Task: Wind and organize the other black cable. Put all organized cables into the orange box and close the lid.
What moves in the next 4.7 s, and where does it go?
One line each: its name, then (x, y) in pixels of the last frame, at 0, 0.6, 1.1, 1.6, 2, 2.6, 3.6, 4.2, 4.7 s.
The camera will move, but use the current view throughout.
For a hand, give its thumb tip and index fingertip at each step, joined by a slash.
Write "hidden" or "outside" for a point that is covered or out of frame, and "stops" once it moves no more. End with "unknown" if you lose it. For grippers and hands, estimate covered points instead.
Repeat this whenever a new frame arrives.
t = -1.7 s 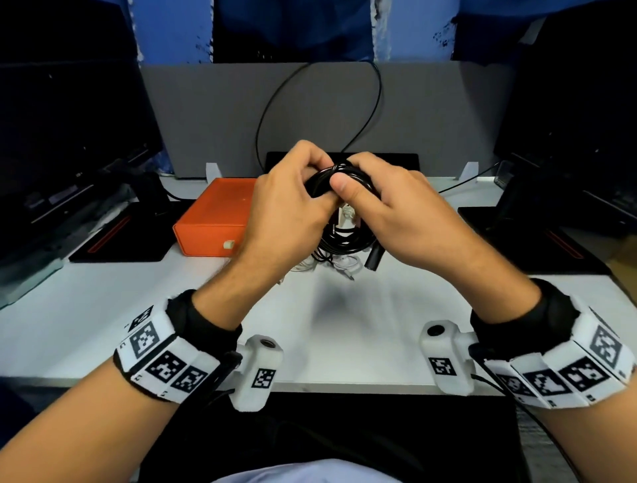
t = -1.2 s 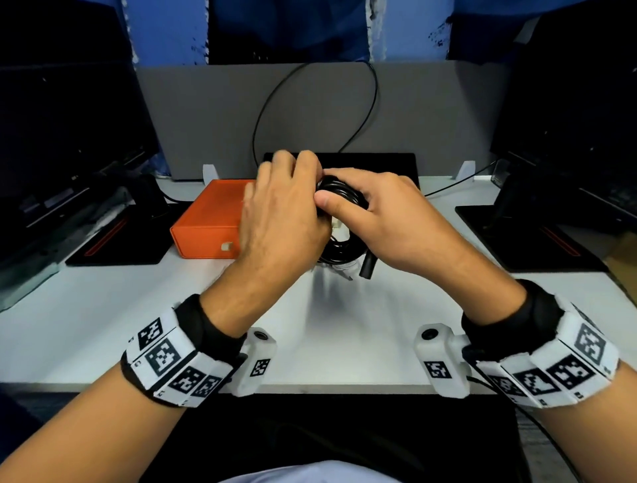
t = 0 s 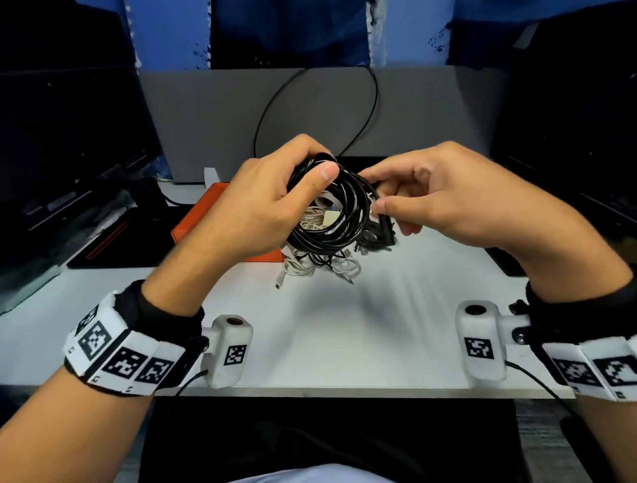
large coiled black cable: (330, 205) (334, 194) (330, 221) (317, 208) (311, 195) (336, 202) (346, 214) (347, 210) (390, 209)
left hand: (327, 162)/(328, 175) (324, 151)/(330, 150) (337, 187)/(323, 194) (316, 163)/(296, 172) (300, 150)/(291, 172) (333, 193)/(321, 187) (340, 198)/(336, 188) (340, 207)/(341, 194) (332, 200)/(338, 195)
right hand: (376, 205)/(352, 194) (366, 148)/(323, 182) (339, 225)/(329, 214) (348, 206)/(339, 177) (351, 187)/(342, 205) (375, 176)/(376, 198) (356, 221)/(348, 206) (381, 173)/(351, 204) (399, 191)/(390, 207)

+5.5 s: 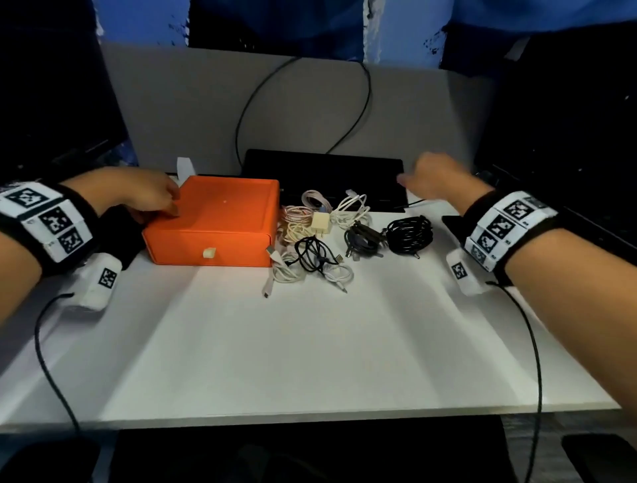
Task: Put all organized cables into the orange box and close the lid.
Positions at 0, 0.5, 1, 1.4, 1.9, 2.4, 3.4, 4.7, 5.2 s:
orange drawer with pull tab: (209, 250) (204, 251) (169, 265) (186, 285) (194, 292) stops
thin black cable: (314, 254) (314, 254) (314, 254) (314, 254) (314, 254) (303, 257) (174, 279) (172, 251) (172, 251)
white charger with coiled cable: (318, 212) (318, 212) (318, 212) (318, 212) (318, 212) (318, 212) (318, 212) (310, 206) (309, 194)
left hand: (178, 211)/(175, 200) (164, 216)/(162, 218) (167, 217)/(153, 232) stops
right hand: (395, 178)/(417, 182) (196, 260)/(196, 266) (185, 272)/(179, 276) (212, 305)/(199, 303) (324, 275)/(315, 233) (314, 259)/(301, 249) (177, 263)/(178, 266) (317, 238)/(324, 207) (319, 216)/(324, 193)

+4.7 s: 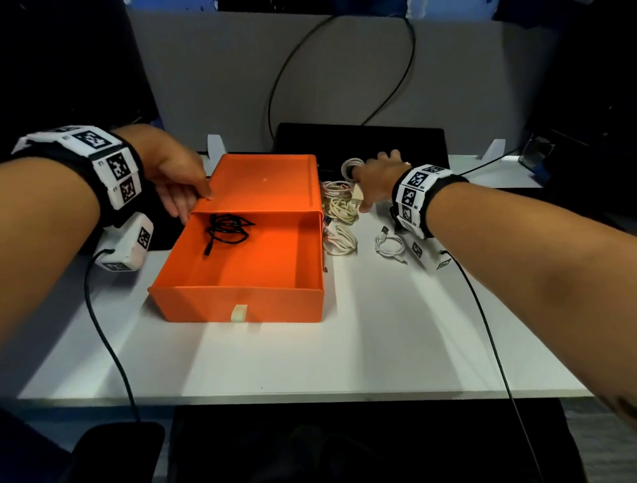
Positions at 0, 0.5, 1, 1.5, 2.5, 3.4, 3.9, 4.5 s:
white charger with coiled cable: (353, 179) (356, 165) (248, 245) (247, 229) (254, 231) stops
pink braided cable: (336, 189) (336, 189) (336, 189) (336, 189) (335, 187) (282, 241) (275, 233) (286, 229)
right hand: (359, 215)/(364, 182) (361, 191)/(366, 166) (260, 258)/(261, 239) (257, 236)/(257, 232) (341, 187)/(350, 193) (300, 229)/(301, 237) (281, 225)/(288, 227) (412, 194)/(396, 190)

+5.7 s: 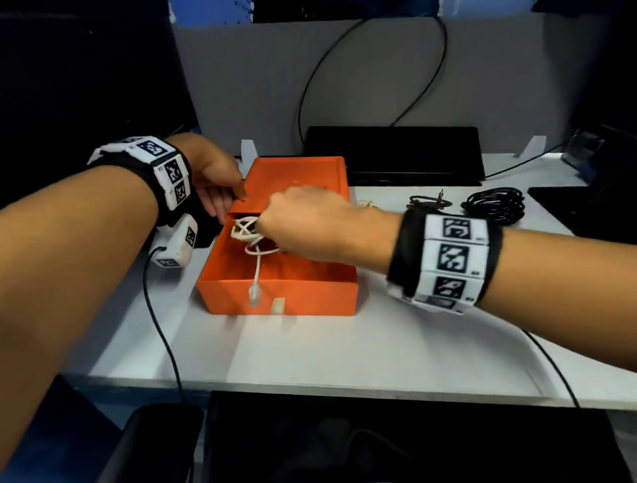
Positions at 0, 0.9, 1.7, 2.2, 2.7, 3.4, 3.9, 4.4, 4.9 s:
loosely coiled white cable: (252, 237) (252, 260) stops
coiled cream cable: (368, 211) (368, 211) (368, 211) (364, 213) (293, 158) (251, 256) (265, 254) stops
dark gray bundled cable: (428, 204) (428, 204) (428, 204) (428, 204) (428, 204) (428, 204) (428, 204) (426, 205) (361, 166)
right hand: (281, 223)/(277, 231) (282, 280)/(248, 259) (296, 165)/(301, 187) (373, 217)/(359, 217) (308, 160)/(293, 145) (262, 253)/(233, 240) (405, 198)/(421, 177) (428, 230)/(430, 218) (362, 180)/(369, 176)

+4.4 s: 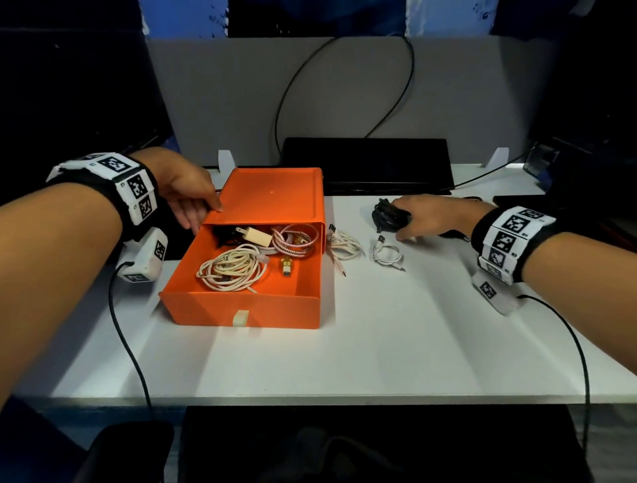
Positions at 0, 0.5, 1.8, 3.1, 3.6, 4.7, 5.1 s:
orange box: (271, 196) (271, 196) (271, 196) (271, 196) (271, 196) (275, 194) (286, 194)
orange drawer with pull tab: (247, 278) (247, 278) (247, 278) (247, 278) (247, 278) (260, 275) (262, 273)
dark gray bundled cable: (390, 216) (322, 182) (297, 272) stops
small coiled white cable: (387, 255) (387, 255) (386, 253) (224, 257) stops
bundled white cable: (343, 245) (343, 245) (343, 245) (343, 245) (342, 234) (280, 246) (311, 248)
left hand: (220, 208)/(208, 223) (220, 208)/(209, 223) (219, 209)/(208, 224) (219, 208)/(208, 223) (220, 211)/(207, 223) (241, 191)/(231, 228) (253, 189)/(243, 220)
right hand: (401, 238)/(402, 227) (333, 192)/(339, 188) (382, 270)/(373, 247) (286, 181)/(299, 184) (352, 242)/(361, 244) (286, 249)/(278, 242) (455, 240)/(467, 223)

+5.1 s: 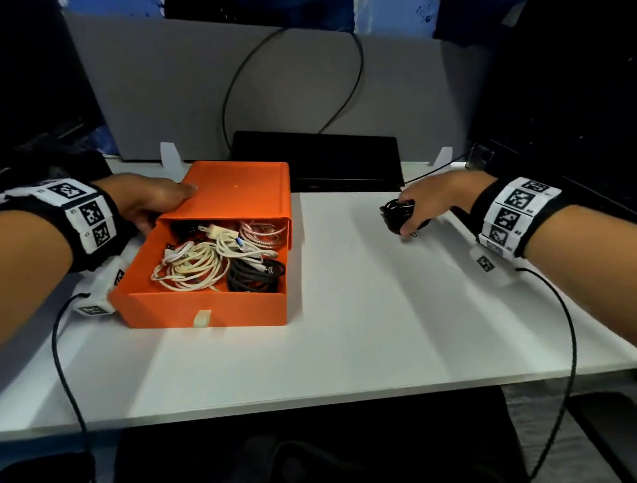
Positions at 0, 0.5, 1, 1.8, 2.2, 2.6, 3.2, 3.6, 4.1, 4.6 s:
large coiled black cable: (401, 215) (359, 182) (187, 271) (203, 243) (203, 243) hidden hidden hidden hidden hidden
orange box: (234, 190) (243, 189) (244, 190) (249, 194) (252, 195) (248, 200) (249, 201) (250, 199) stops
orange drawer with pull tab: (205, 276) (237, 274) (242, 278) (227, 263) (238, 261) (238, 245) (246, 244) (240, 240) (249, 238) (246, 231)
left hand: (196, 185)/(186, 218) (204, 190)/(200, 216) (204, 194)/(202, 219) (210, 190)/(203, 218) (211, 191)/(204, 219) (214, 193)/(208, 222) (197, 199)/(196, 217) (191, 205)/(197, 224) (206, 249)/(202, 211) (206, 240)/(202, 204)
right hand: (402, 236)/(413, 219) (359, 199)/(369, 201) (244, 268)/(191, 281) (232, 272)/(243, 238) (245, 268)/(257, 251) (248, 243)/(216, 199) (295, 244)/(326, 255) (256, 242)/(256, 243) (296, 243)/(320, 216) (286, 232)/(304, 233)

